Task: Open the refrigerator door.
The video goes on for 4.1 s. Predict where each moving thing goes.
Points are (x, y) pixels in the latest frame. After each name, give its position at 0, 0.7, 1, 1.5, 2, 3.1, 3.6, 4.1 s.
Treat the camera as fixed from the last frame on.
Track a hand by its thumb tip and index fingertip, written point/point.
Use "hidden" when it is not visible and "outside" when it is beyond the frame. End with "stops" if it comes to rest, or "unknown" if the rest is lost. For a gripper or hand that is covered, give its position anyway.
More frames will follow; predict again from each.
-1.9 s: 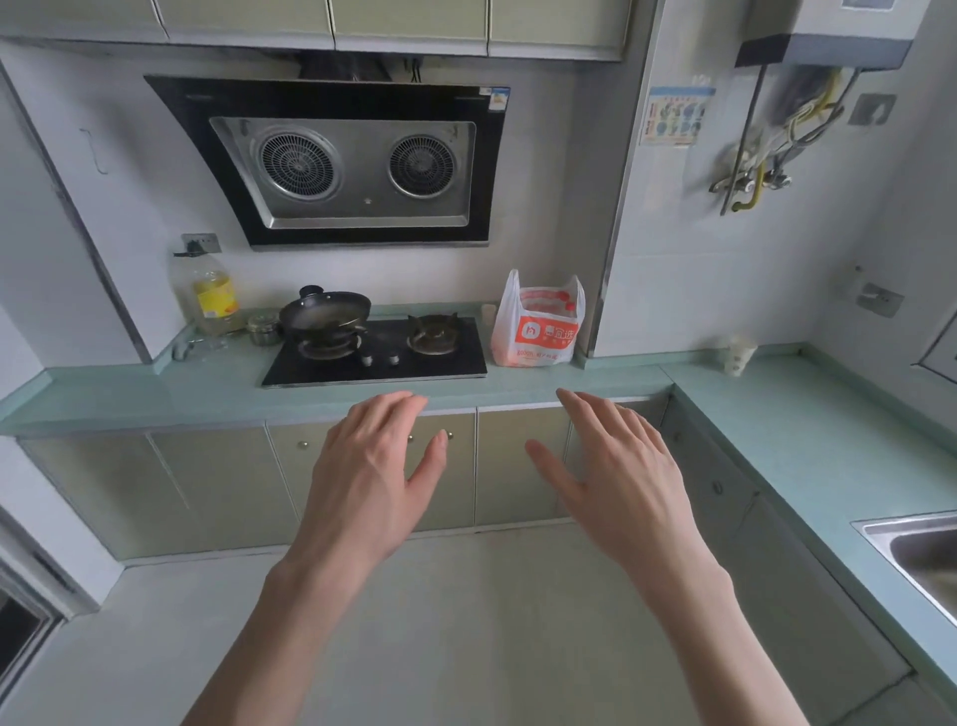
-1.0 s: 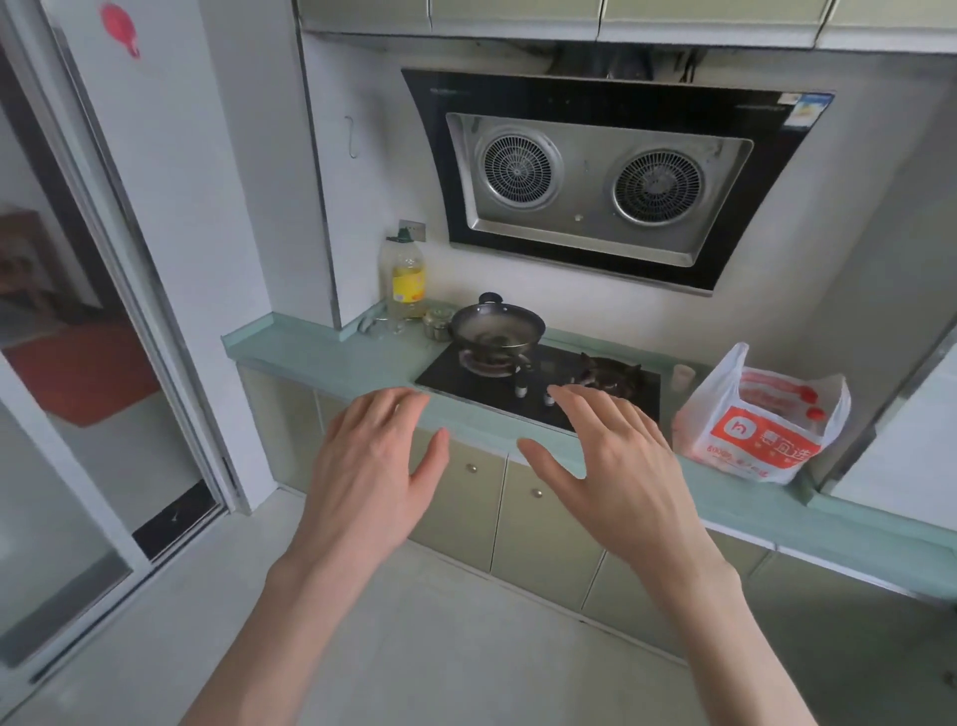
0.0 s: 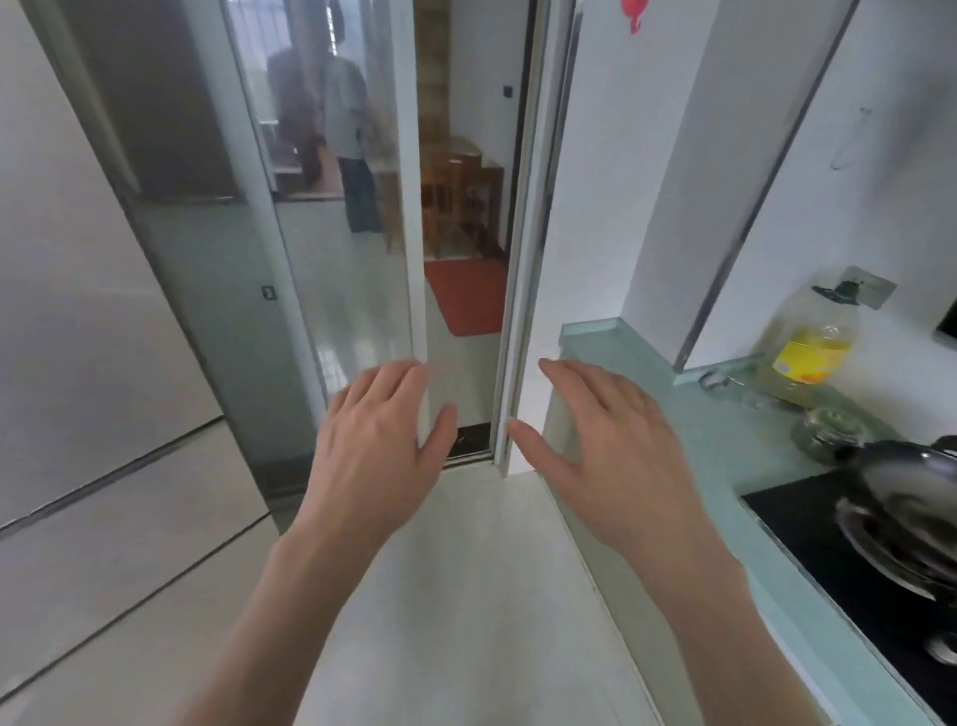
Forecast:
upper refrigerator door: (75, 254) (75, 254) (75, 254) (75, 254) (75, 254) outside outside hidden
left hand: (443, 409)/(429, 380) (43, 476)/outside outside outside outside outside unknown
right hand: (520, 421)/(548, 372) (160, 435)/(180, 368) outside outside outside outside outside unknown

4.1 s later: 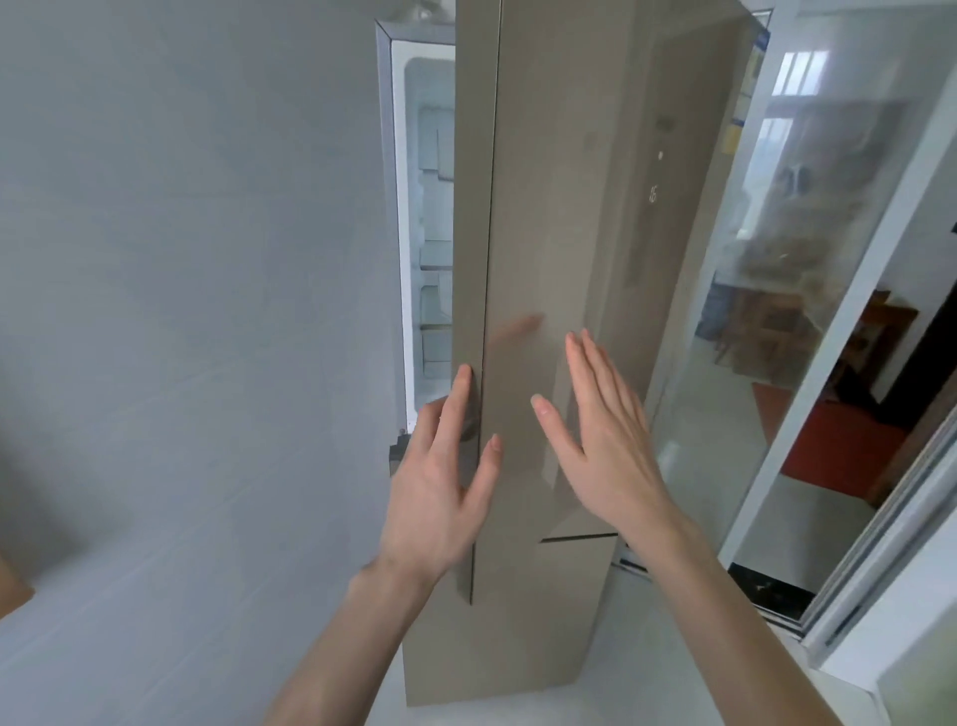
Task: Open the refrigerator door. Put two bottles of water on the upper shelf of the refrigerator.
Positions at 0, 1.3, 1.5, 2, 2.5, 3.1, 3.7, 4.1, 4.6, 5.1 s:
upper refrigerator door: (583, 277) (829, 312) (881, 290) (948, 284) (944, 278) (909, 269) (881, 275) (881, 275) hidden hidden
left hand: (498, 439)/(465, 365) (740, 431)/(729, 354) (782, 424)/(798, 357) (869, 407)/(907, 340) (910, 389)/(932, 326) (934, 389)/(947, 327) outside outside unknown
right hand: (541, 397)/(573, 334) (804, 468)/(852, 389) (818, 445)/(865, 369) outside outside outside outside unknown

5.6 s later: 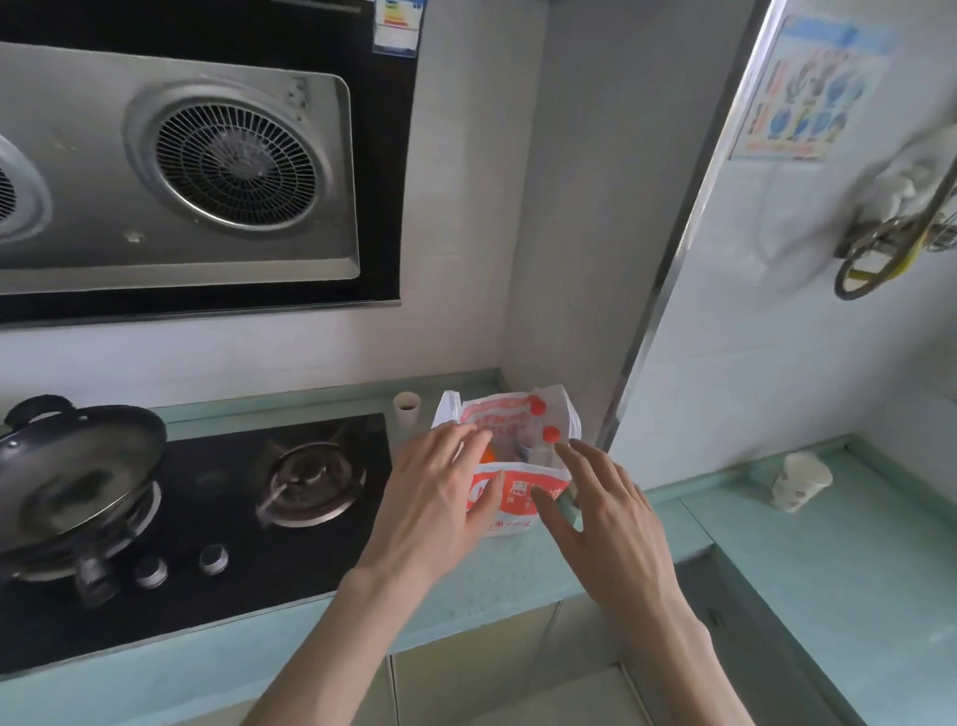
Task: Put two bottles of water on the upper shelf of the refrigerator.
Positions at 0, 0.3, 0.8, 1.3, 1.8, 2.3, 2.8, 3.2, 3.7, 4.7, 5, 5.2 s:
red-capped water bottle with picture label: (532, 431) (532, 431) (532, 431) (532, 431) (527, 428) (520, 424) (500, 419) (497, 406) (480, 459) hidden hidden hidden
red-capped clear ribbed water bottle: (546, 452) (546, 452) (546, 452) (546, 452) (548, 444) (545, 448) (535, 409) (547, 395) (537, 448) hidden hidden hidden
left hand: (497, 470)/(484, 436) (503, 426)/(494, 401) (514, 401)/(510, 391) (531, 404)/(534, 395) (535, 414)/(540, 404) (525, 404)/(524, 389) (510, 389)/(501, 377) (509, 367)/(496, 353) (489, 392)/(470, 375) unknown
right hand: (537, 486)/(556, 443) (524, 425)/(543, 407) (523, 419)/(533, 415) (535, 426)/(546, 412) (542, 432)/(550, 429) (545, 431)/(554, 433) (538, 382)/(549, 379) (551, 351)/(562, 346) (524, 391)/(535, 380) unknown

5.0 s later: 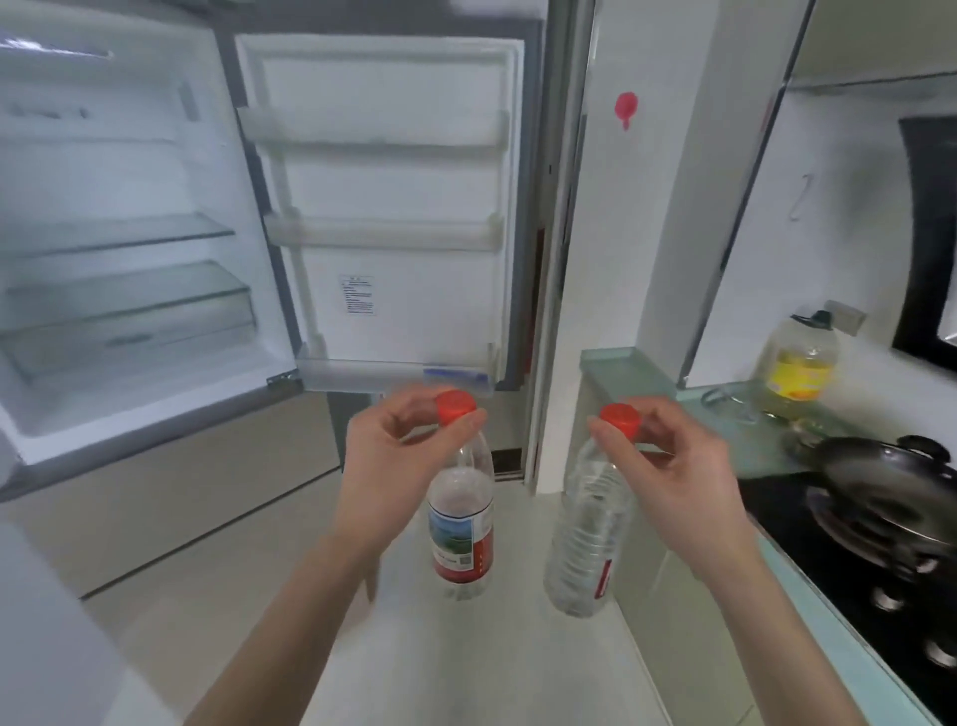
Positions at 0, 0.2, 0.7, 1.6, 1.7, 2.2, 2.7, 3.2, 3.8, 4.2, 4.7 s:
red-capped water bottle with picture label: (461, 501) (363, 458) (233, 391) (101, 277) (93, 271) (38, 199) (27, 177) (17, 185) (17, 186) (0, 177) (0, 177)
red-capped clear ribbed water bottle: (594, 513) (477, 456) (315, 369) (177, 266) (166, 259) (112, 193) (94, 169) (88, 183) (84, 188) (76, 177) (76, 177)
left hand: (473, 417)/(468, 398) (372, 380)/(366, 362) (224, 316)/(215, 307) (76, 205)/(68, 203) (74, 199)/(63, 196) (2, 111)/outside outside outside outside outside (33, 234)/(9, 213)
right hand: (597, 428)/(605, 423) (473, 374)/(488, 373) (294, 298)/(307, 294) (145, 199)/(143, 203) (135, 191)/(132, 193) (67, 108)/(72, 113) (45, 88)/(57, 94) (37, 109)/(50, 117) (39, 109)/(56, 105) (76, 177)/(88, 158) (81, 227)/(100, 204)

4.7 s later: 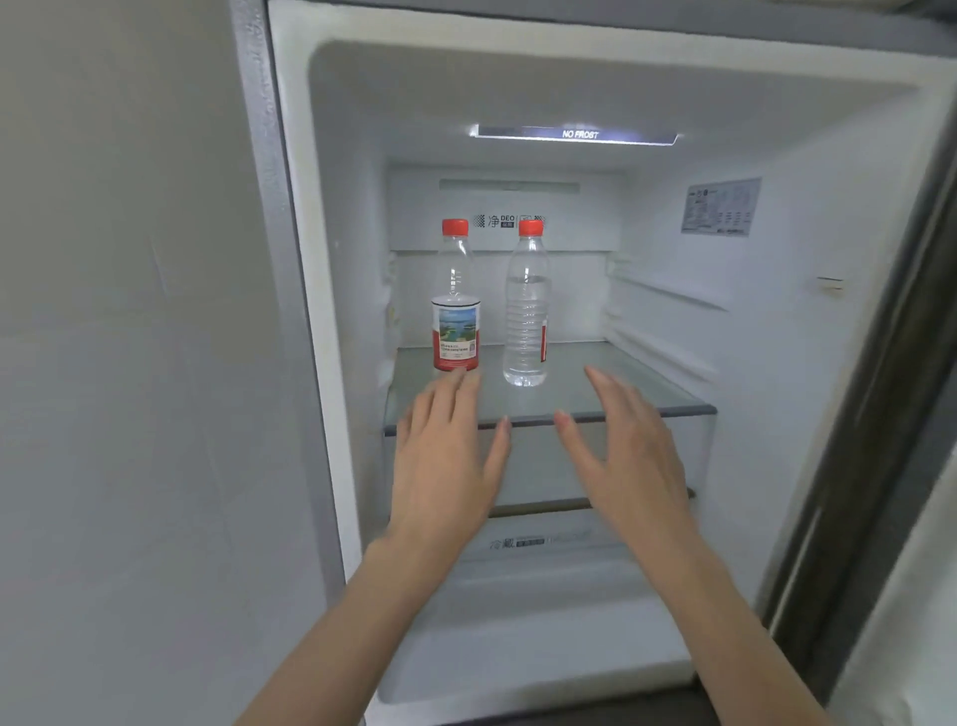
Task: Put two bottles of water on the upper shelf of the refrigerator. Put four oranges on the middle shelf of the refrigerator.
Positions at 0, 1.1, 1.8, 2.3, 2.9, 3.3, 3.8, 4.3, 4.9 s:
left hand: (499, 419)/(474, 375) outside unknown

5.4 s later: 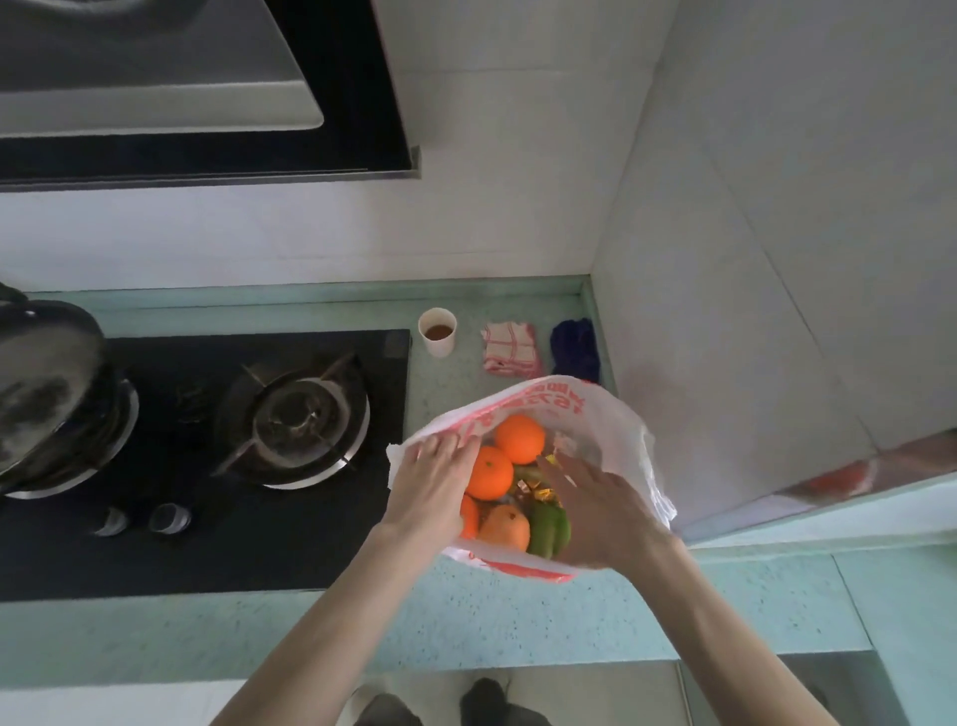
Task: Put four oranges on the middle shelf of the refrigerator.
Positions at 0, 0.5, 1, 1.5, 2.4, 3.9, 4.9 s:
orange: (487, 472) (500, 470) (501, 469) (500, 465) (441, 456) hidden hidden
orange: (519, 439) (519, 439) (514, 434) (531, 432) (542, 431) hidden hidden
left hand: (447, 502)/(472, 432) (494, 471)/(486, 435) (495, 489)/(487, 433) (501, 484)/(489, 419) (480, 482)/(427, 409) unknown
right hand: (536, 540)/(539, 450) (530, 455)/(528, 409) (506, 449)/(523, 403) (510, 454)/(545, 396) (504, 479)/(561, 385) unknown

